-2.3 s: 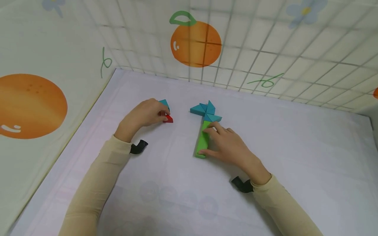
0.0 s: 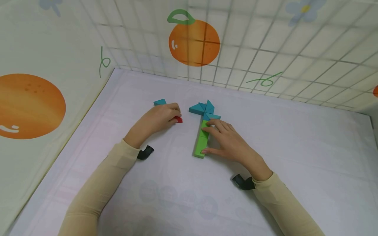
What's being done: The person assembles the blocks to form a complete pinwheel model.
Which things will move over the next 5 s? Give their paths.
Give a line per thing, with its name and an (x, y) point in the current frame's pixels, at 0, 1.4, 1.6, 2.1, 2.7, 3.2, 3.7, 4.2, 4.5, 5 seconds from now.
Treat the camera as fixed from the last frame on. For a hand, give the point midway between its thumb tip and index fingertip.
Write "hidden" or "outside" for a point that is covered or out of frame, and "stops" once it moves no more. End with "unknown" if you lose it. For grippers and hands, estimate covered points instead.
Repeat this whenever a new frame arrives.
small red triangular block: (178, 119) (188, 119) (189, 119) (195, 116) (196, 116) (198, 115) stops
left hand: (177, 120) (181, 124) (183, 124) (188, 124) (189, 124) (192, 124) stops

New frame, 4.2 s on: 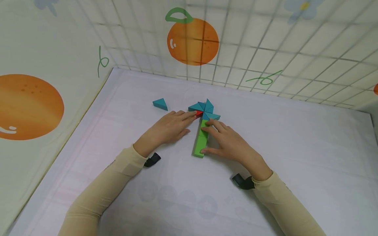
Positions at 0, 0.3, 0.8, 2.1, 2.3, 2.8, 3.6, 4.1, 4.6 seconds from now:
teal triangular block: (161, 104) (161, 104) (161, 104) (161, 104) (161, 104) (164, 108) (176, 118) (181, 120) (183, 123)

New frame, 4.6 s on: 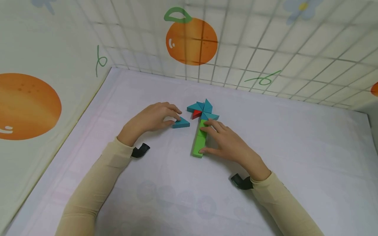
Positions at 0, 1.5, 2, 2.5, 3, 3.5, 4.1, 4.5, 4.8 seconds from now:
teal triangular block: (181, 123) (183, 123) (187, 123) (188, 123) (187, 123) (187, 124) (191, 123) (193, 122) (195, 120)
left hand: (176, 123) (178, 126) (182, 127) (184, 128) (182, 127) (181, 130) (186, 131) (188, 132) (191, 131)

